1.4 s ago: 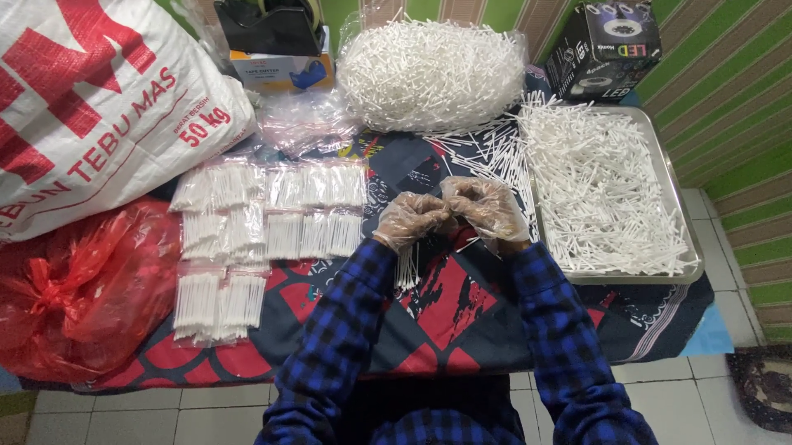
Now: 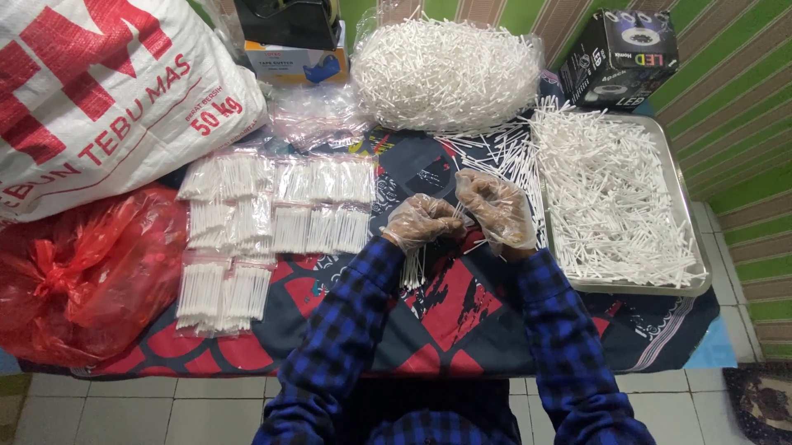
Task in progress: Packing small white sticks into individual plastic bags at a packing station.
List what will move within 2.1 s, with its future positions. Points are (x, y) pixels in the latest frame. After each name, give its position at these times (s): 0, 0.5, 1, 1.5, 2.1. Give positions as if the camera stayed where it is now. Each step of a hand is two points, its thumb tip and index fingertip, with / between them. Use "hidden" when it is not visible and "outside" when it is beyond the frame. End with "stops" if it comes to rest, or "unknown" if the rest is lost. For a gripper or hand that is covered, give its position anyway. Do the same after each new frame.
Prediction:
small bunch of white sticks: (458, 214) (459, 212) (426, 178) (439, 183) (445, 202)
left hand: (472, 226)/(469, 222) (469, 227)/(469, 220) (446, 186)/(442, 182) (448, 195)/(447, 184) (449, 209)/(442, 212)
right hand: (453, 187)/(456, 192) (471, 179)/(474, 174) (452, 189)/(457, 190) (441, 198)/(447, 198) (446, 187)/(450, 180)

